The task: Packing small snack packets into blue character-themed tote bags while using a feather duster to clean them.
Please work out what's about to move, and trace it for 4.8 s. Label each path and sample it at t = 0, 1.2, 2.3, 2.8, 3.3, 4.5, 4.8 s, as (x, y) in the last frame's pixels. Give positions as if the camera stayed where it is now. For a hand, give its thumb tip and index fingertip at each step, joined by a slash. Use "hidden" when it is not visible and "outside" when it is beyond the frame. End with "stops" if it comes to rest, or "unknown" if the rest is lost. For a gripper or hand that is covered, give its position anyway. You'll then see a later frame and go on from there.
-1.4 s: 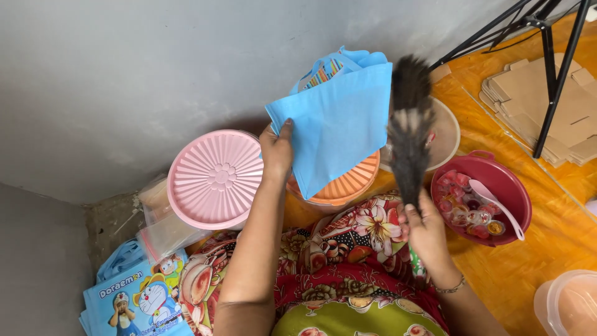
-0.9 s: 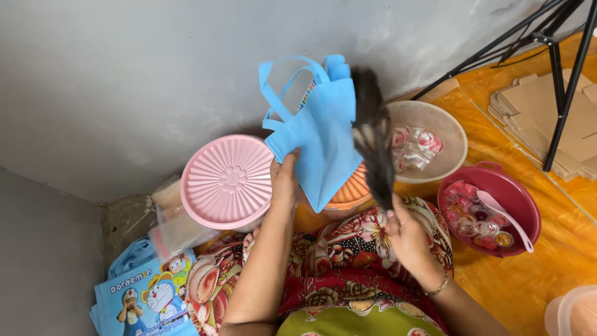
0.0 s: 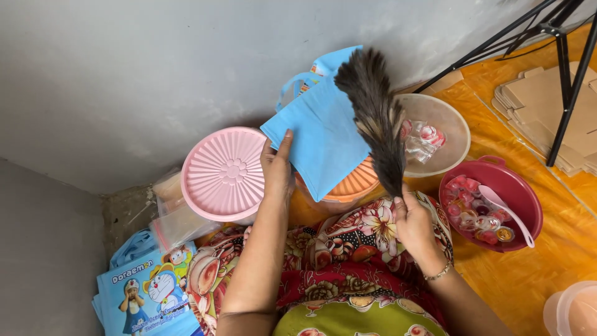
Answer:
blue Doraemon tote bag: (322, 135) (331, 134) (343, 137) (330, 147) (329, 156) (349, 172) (323, 152)
feather duster with green handle: (381, 135) (452, 115) (430, 38) (383, 45) (356, 63) (321, 91) (346, 60)
left hand: (291, 129)/(286, 126) (283, 138)/(253, 143) (279, 138)/(282, 140) (272, 102)/(252, 93) (291, 154)/(284, 145) (336, 188)/(335, 175) (264, 132)/(258, 120)
right hand: (398, 202)/(399, 186) (418, 188)/(421, 198) (411, 122)/(431, 131) (386, 128)/(392, 129) (381, 151)/(396, 154) (382, 163)/(393, 162) (379, 140)/(380, 138)

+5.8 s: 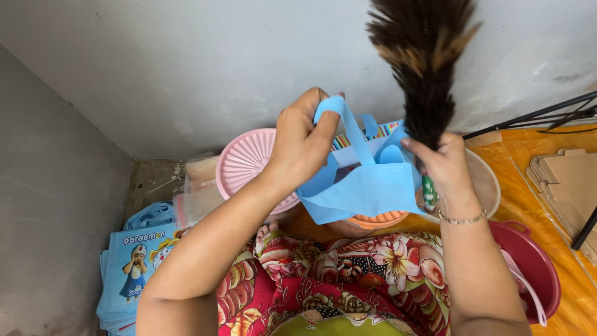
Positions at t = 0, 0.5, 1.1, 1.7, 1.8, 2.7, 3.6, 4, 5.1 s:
blue Doraemon tote bag: (362, 179) (366, 187) (361, 191) (364, 193) (365, 193) (370, 197) (371, 201) (368, 187) (371, 199)
feather duster with green handle: (426, 75) (424, 102) (402, 102) (388, 86) (385, 86) (431, 80) (430, 91) (428, 86) (458, 109)
left hand: (331, 107)/(332, 122) (380, 88)/(383, 105) (330, 157)/(318, 113) (393, 153)/(390, 152) (395, 156)/(392, 153) (387, 163)/(387, 160) (383, 176)/(385, 171) (382, 144)/(378, 148) (348, 124)/(356, 130)
right hand: (405, 142)/(413, 148) (398, 176)/(422, 163) (403, 181)/(425, 197) (393, 171)/(413, 176) (393, 169)/(415, 175) (414, 152)/(429, 159) (406, 150)/(412, 143) (405, 152)/(409, 149) (424, 192)/(450, 201)

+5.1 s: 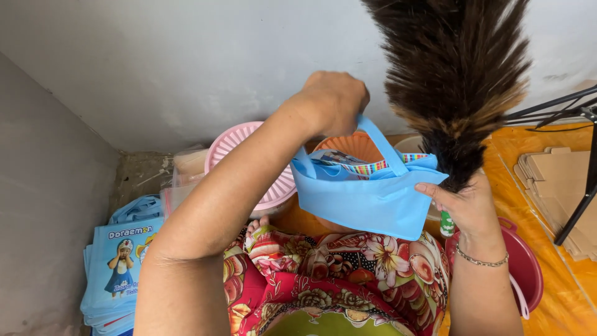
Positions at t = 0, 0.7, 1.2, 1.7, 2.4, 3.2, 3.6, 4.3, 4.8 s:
blue Doraemon tote bag: (364, 193) (370, 184) (384, 182) (389, 160) (359, 146) (345, 166) (340, 169) (332, 194) (356, 177)
feather duster with green handle: (452, 103) (500, 104) (520, 107) (517, 119) (471, 116) (415, 144) (412, 142) (368, 138) (455, 126)
left hand: (342, 117)/(350, 123) (331, 160)/(302, 95) (334, 159)/(336, 155) (356, 104)/(352, 79) (359, 202)/(357, 164) (352, 206)/(351, 204) (358, 207)/(347, 221) (320, 179)/(319, 160) (341, 196)/(327, 181)
right hand: (417, 187)/(442, 196) (428, 178)/(445, 196) (439, 180)/(457, 200) (425, 188)/(460, 166) (376, 173)/(386, 204) (387, 223)/(396, 213) (359, 224)/(365, 212) (367, 223)/(371, 212) (388, 212)/(391, 213)

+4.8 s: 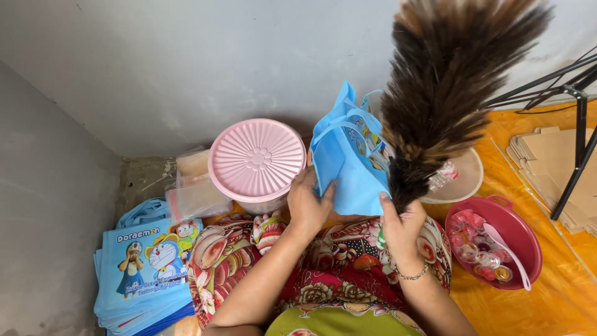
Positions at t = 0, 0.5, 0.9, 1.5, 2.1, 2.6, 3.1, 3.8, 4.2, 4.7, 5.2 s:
blue Doraemon tote bag: (350, 163) (375, 154) (368, 155) (364, 151) (334, 164) (339, 163) (335, 162) (337, 170) (338, 162) stops
feather duster with green handle: (438, 107) (310, 127) (294, 155) (339, 189) (400, 117) (436, 144) (424, 155) (384, 152) (428, 156) (421, 155) (407, 167)
left hand: (336, 182)/(322, 169) (338, 176)/(342, 193) (326, 164)/(332, 180) (317, 149)/(330, 156) (300, 144)/(302, 149) (311, 151)/(298, 140) (305, 154)/(300, 144) (317, 145)/(318, 152) (298, 138)/(311, 142) (292, 145)/(305, 136) (297, 150)/(299, 137)
right hand: (382, 195)/(385, 196) (345, 201)/(355, 188) (329, 207)/(332, 198) (394, 247)/(392, 232) (404, 195)/(403, 181) (427, 210)/(431, 193) (431, 204)/(432, 190) (404, 231)/(404, 213) (434, 211)/(434, 198) (435, 208)/(436, 195) (423, 218)/(423, 203)

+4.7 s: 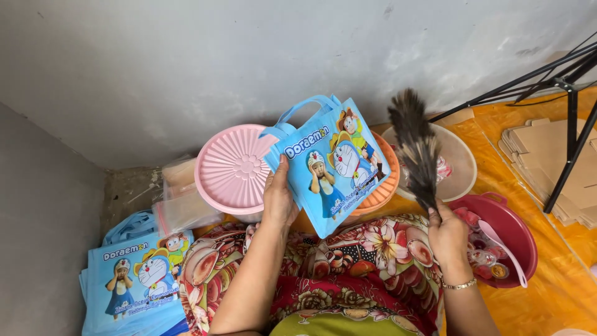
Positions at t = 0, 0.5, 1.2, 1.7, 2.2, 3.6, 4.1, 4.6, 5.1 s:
blue Doraemon tote bag: (331, 168) (333, 168) (334, 171) (334, 164) (327, 164) (335, 163) (347, 179) (354, 183) (368, 159)
feather duster with green handle: (417, 157) (404, 170) (389, 159) (404, 161) (412, 169) (428, 182) (549, 167) (352, 62) (471, 20)
left hand: (284, 156)/(297, 145) (289, 161)/(291, 146) (318, 155)/(309, 154) (306, 149)/(311, 152) (287, 151)/(292, 143) (292, 123)/(296, 119) (301, 142)/(302, 148) (317, 149)/(324, 145) (304, 114)/(286, 90)
right hand: (434, 211)/(434, 197) (422, 222)/(421, 205) (405, 230)/(399, 211) (421, 217)/(420, 204) (426, 226)/(427, 212) (476, 259)/(469, 237) (507, 231)/(520, 258) (387, 135)/(396, 118) (425, 53)/outside

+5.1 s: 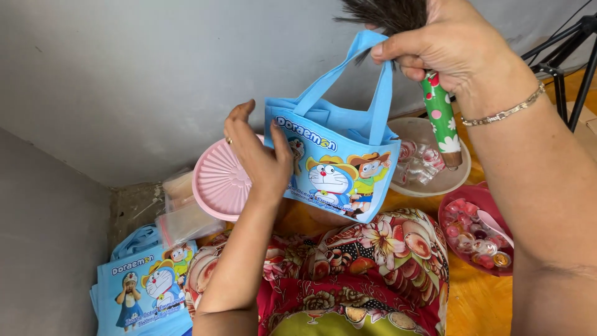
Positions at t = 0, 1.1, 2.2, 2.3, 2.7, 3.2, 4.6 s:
blue Doraemon tote bag: (334, 161) (334, 142) (325, 140) (316, 144) (325, 126) (337, 135) (336, 148)
feather duster with green handle: (410, 23) (369, 18) (383, 49) (381, 49) (374, 89) (389, 101) (432, 93)
left hand: (270, 123)/(251, 103) (344, 156)/(313, 124) (362, 196)/(323, 180) (360, 205)/(331, 196) (351, 179)/(328, 178) (325, 175)/(308, 181) (302, 161)/(310, 148)
right hand: (373, 58)/(375, 1) (343, 32)/(368, 28) (351, 35)/(369, 33) (350, 29)/(369, 33) (342, 11)/(379, 27) (363, 25)/(382, 33) (420, 7)/(465, 20)

